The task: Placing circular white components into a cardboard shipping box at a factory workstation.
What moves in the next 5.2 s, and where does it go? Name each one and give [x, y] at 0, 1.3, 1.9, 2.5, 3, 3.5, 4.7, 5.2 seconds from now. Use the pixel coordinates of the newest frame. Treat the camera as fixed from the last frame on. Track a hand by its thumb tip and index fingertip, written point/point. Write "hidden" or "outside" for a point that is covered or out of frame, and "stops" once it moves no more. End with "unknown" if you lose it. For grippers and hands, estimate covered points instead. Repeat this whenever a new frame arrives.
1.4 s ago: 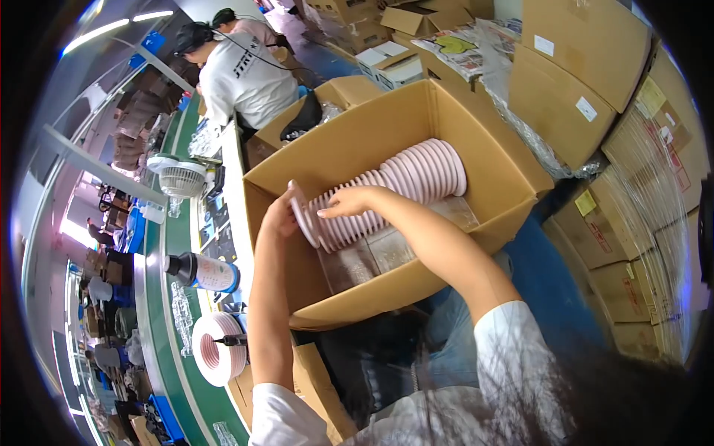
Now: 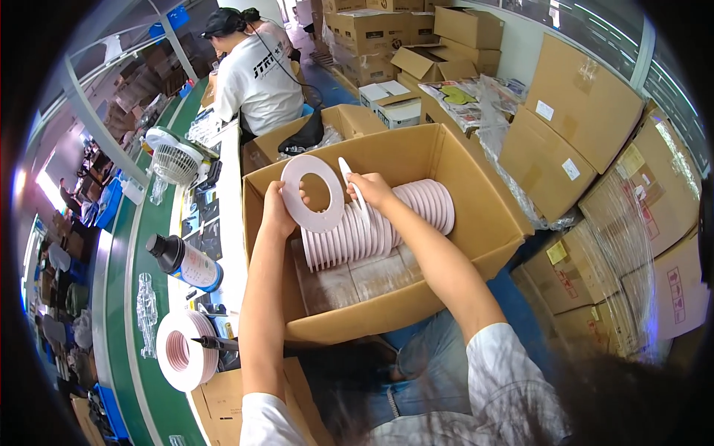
white foam ring: [312, 193] [311, 236] [302, 225] [303, 223] [311, 219] [306, 215] [322, 202] [319, 220]
white foam ring: [354, 192] [356, 190] [360, 174] [359, 179] [362, 171] [361, 194] [391, 137] [396, 126]
left hand: [283, 181]/[301, 182] [317, 216]/[307, 230] [307, 216]/[296, 218] [309, 215]/[299, 218] [318, 210]/[310, 216] [311, 210]/[304, 209] [325, 211]/[315, 208] [325, 215]/[314, 209]
right hand: [345, 175]/[345, 189] [356, 163]/[350, 180] [359, 174]/[362, 175] [362, 180]/[363, 178] [359, 172]/[361, 170] [363, 185]/[359, 185] [372, 166]/[375, 170] [368, 160]/[371, 164]

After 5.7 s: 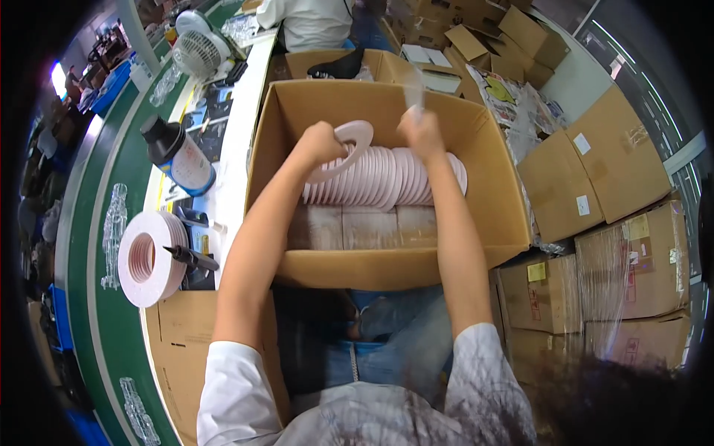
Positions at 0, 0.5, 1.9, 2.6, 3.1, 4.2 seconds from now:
white foam ring: [340, 151] [331, 161] [349, 88] [362, 135] [356, 142] [337, 146]
white foam ring: [415, 96] [373, 138] [364, 195] [372, 190] [376, 185] [417, 96]
left hand: [345, 151]/[333, 142] [340, 158]/[330, 148] [346, 132]/[343, 124] [351, 147]/[344, 139] [355, 142]/[345, 135] [343, 142]/[332, 141]
right hand: [400, 129]/[406, 137] [385, 150]/[398, 154] [365, 182]/[363, 189] [371, 174]/[368, 174] [373, 165]/[372, 168] [406, 123]/[409, 131]

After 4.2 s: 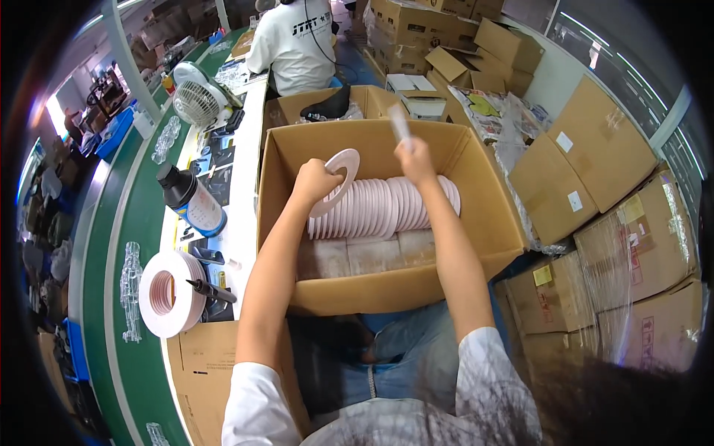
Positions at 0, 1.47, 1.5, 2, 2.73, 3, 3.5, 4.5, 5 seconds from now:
white foam ring: [335, 182] [361, 131] [363, 159] [351, 127] [353, 122] [336, 121] [323, 152] [353, 154] [367, 160]
white foam ring: [400, 127] [386, 191] [384, 191] [377, 195] [378, 209] [375, 203] [386, 157] [359, 153] [370, 160]
left hand: [340, 178]/[329, 178] [355, 163]/[347, 149] [352, 171]/[346, 159] [349, 161]/[339, 159] [350, 156]/[343, 155] [341, 158]/[335, 157] [326, 142]/[324, 151] [313, 136]/[336, 149] [357, 154]/[358, 158]
right hand: [394, 153]/[398, 160] [385, 193]/[387, 198] [384, 193]/[385, 198] [379, 194]/[375, 199] [377, 203]/[374, 201] [375, 202]/[378, 207] [392, 158]/[390, 160] [380, 159]/[394, 131] [382, 156]/[397, 138]

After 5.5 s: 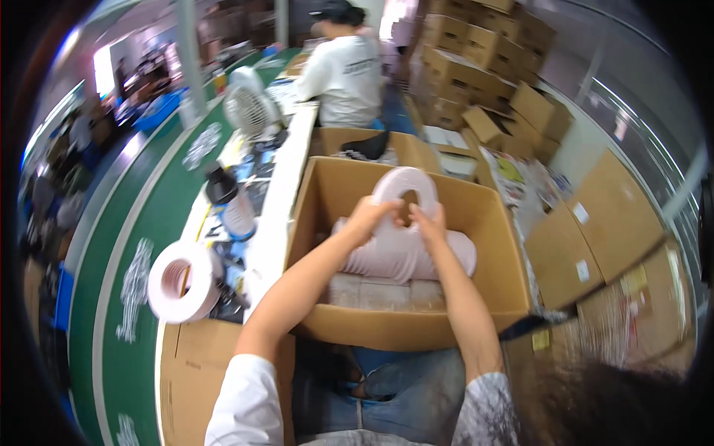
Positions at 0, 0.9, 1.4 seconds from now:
white foam ring: [403, 205] [170, 231] [199, 267]
white foam ring: [405, 205] [171, 230] [200, 266]
left hand: [404, 203]/[405, 206] [425, 203]/[414, 181] [384, 198]/[374, 184]
right hand: [417, 207]/[431, 200] [171, 181]/[154, 157] [186, 248]/[168, 242]

